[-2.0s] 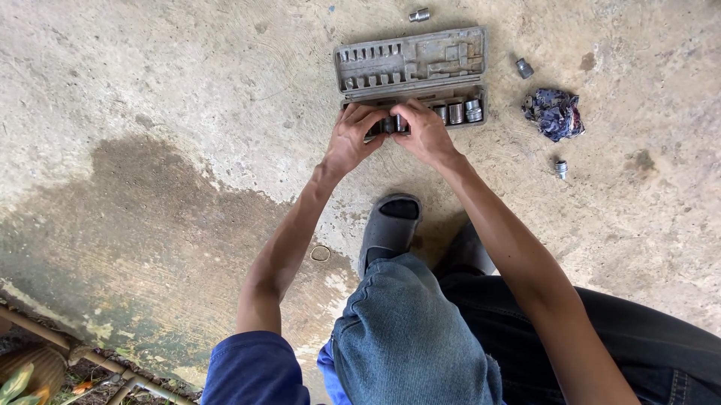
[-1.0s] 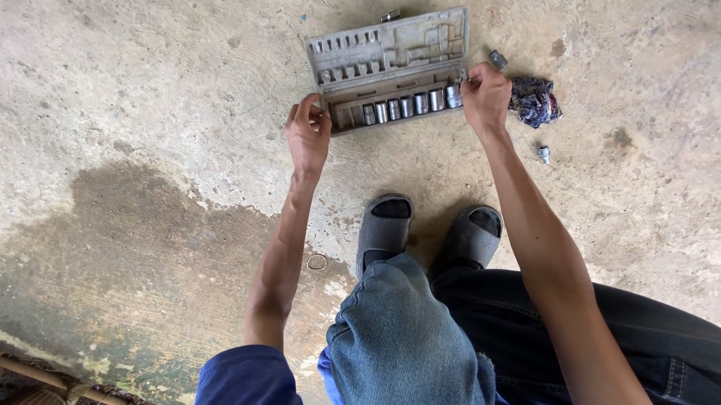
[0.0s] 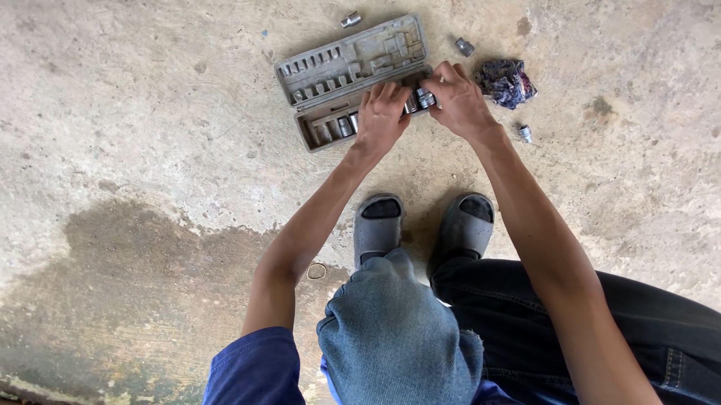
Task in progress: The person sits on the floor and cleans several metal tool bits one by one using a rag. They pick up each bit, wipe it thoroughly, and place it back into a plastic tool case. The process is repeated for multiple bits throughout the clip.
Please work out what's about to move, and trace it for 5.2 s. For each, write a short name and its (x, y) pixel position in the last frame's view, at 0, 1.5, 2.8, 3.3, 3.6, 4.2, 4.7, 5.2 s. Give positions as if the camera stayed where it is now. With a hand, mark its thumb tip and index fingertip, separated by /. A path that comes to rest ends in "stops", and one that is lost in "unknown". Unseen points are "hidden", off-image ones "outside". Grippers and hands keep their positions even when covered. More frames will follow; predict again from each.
dark metal socket: (464, 46) hidden (464, 50) (462, 53) (462, 42) (457, 66) stops
dark blue patterned rag: (506, 83) (506, 83) (506, 83) (506, 83) (506, 83) (503, 83) (492, 68) (498, 53)
left hand: (404, 113)/(407, 91) (410, 103)/(411, 93) (426, 53)/(435, 47) (431, 50)/(441, 45) (458, 55)/(454, 34) (456, 78)/(460, 62) (478, 73)/(483, 45) (476, 64)/(487, 36)
right hand: (429, 110)/(424, 87) (453, 68)/(456, 58) (476, 67)/(465, 39) (466, 61)/(461, 38) (465, 53)/(468, 33) (495, 91)/(504, 68) (494, 56)/(491, 47) (480, 33)/(486, 32)

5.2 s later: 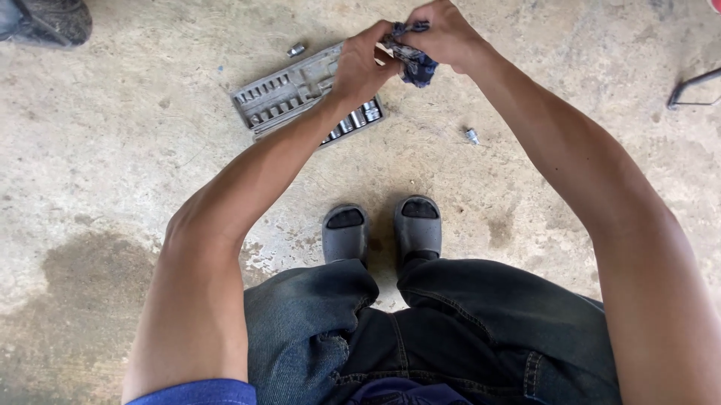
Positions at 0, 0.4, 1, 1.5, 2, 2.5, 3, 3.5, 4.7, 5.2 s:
dark metal socket: (390, 73) (389, 73) hidden hidden hidden (366, 46) (366, 37) (365, 27) (381, 32) hidden
dark blue patterned rag: (413, 56) (428, 53) (405, 58) (392, 47) (403, 64) (418, 29) (395, 31) (410, 20) (407, 11) (392, 29)
left hand: (399, 68)/(402, 43) (391, 86)/(393, 63) (392, 75)/(388, 50) (382, 68)/(377, 44) (390, 84)/(385, 58) (373, 58)/(366, 35) (383, 44)/(380, 12) (371, 43)/(367, 16) (383, 48)/(383, 20) (374, 58)/(376, 31)
right hand: (397, 42)/(403, 40) (425, 27)/(421, 32) (395, 58)/(410, 39) (391, 41)/(387, 43) (394, 64)/(398, 64) (418, 19)/(419, 16) (381, 20)/(386, 24) (419, 9)/(406, 12) outside/(396, 17) (389, 31)/(388, 42)

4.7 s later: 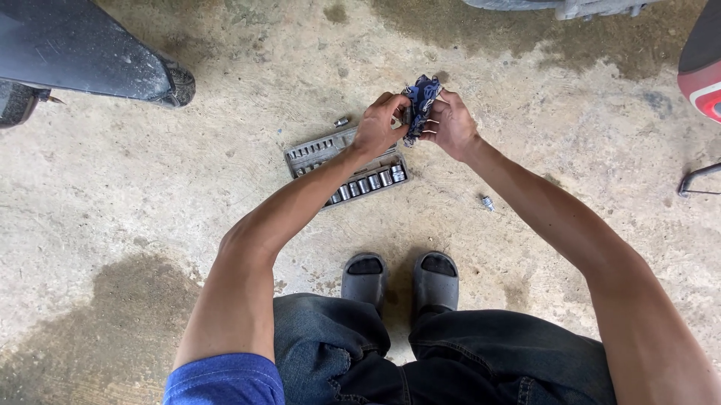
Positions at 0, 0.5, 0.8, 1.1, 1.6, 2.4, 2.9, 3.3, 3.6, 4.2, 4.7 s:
dark blue patterned rag: (421, 107) (411, 117) (408, 119) (413, 124) (422, 138) (405, 122) (405, 138) (406, 118) (398, 119) (413, 128) (410, 128)
left hand: (407, 127)/(408, 107) (399, 134)/(402, 115) (400, 135)/(403, 115) (405, 141)/(407, 122) (403, 120)/(401, 99) (403, 141)/(401, 123) (406, 119)/(399, 103) (400, 128)/(401, 110) (392, 134)/(396, 114) (409, 135)/(411, 117) (400, 129)/(404, 108)
right hand: (441, 89)/(418, 107) (412, 116)/(411, 123) (403, 119)/(409, 128) (410, 125)/(410, 131) (428, 144)/(434, 127) (405, 110)/(406, 105) (403, 121)/(402, 116) (412, 107)/(410, 109) (397, 116)/(400, 120) (404, 120)/(412, 129) (401, 120)/(406, 129)

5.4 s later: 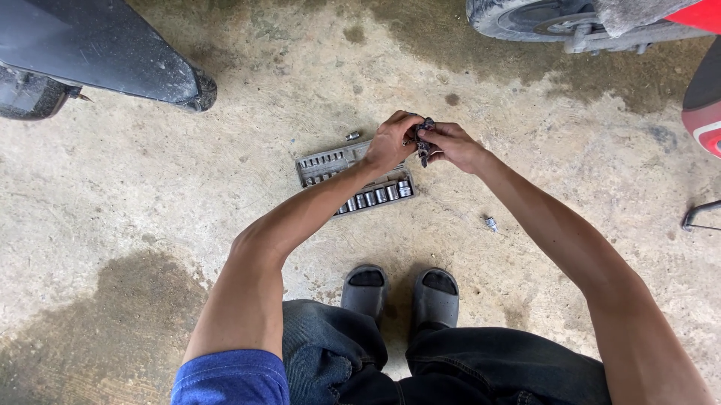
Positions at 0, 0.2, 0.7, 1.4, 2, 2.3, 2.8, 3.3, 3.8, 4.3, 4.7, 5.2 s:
dark metal socket: hidden (414, 134) hidden hidden hidden (413, 132) (407, 134) (408, 134) (409, 134) (411, 131) (413, 129) (395, 125)
dark blue patterned rag: (426, 142) (430, 130) (423, 129) (423, 139) (424, 150) (430, 119) (433, 127) (421, 144) (431, 145) (417, 136) (430, 132) (426, 137)
left hand: (415, 142)/(420, 122) (415, 148)/(417, 127) (413, 144)/(416, 124) (409, 141)/(413, 121) (411, 147)/(426, 126) (411, 144)/(417, 122) (405, 144)/(407, 123) (411, 145)/(416, 126) (409, 148)/(408, 127) (406, 146)/(411, 126) (413, 139)/(414, 119) (397, 135)/(394, 116)
right hand: (417, 128)/(419, 138) (427, 128)/(432, 134) (423, 126)/(428, 123) (423, 120)/(423, 131) (414, 133)/(417, 141) (441, 109)/(435, 117) (435, 124)/(435, 124) (414, 140)/(418, 147) (426, 134)/(434, 150) (415, 126)/(423, 137) (420, 124)/(428, 123) (422, 122)/(422, 119)

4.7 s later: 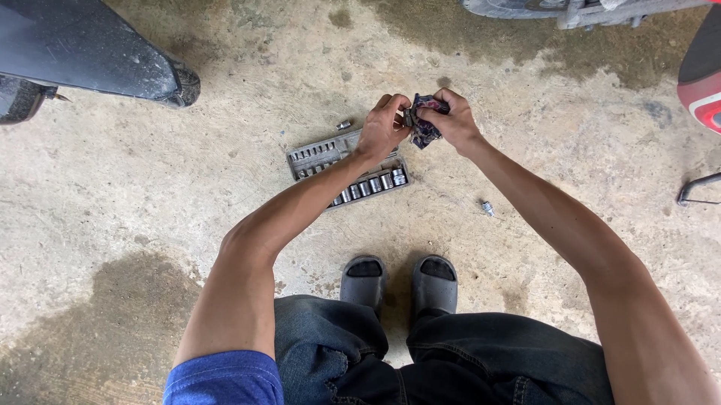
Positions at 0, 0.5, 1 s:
dark metal socket: (408, 118) (389, 114) (390, 111)
left hand: (409, 129)/(408, 107) (391, 125)/(388, 106) (396, 125)/(391, 104)

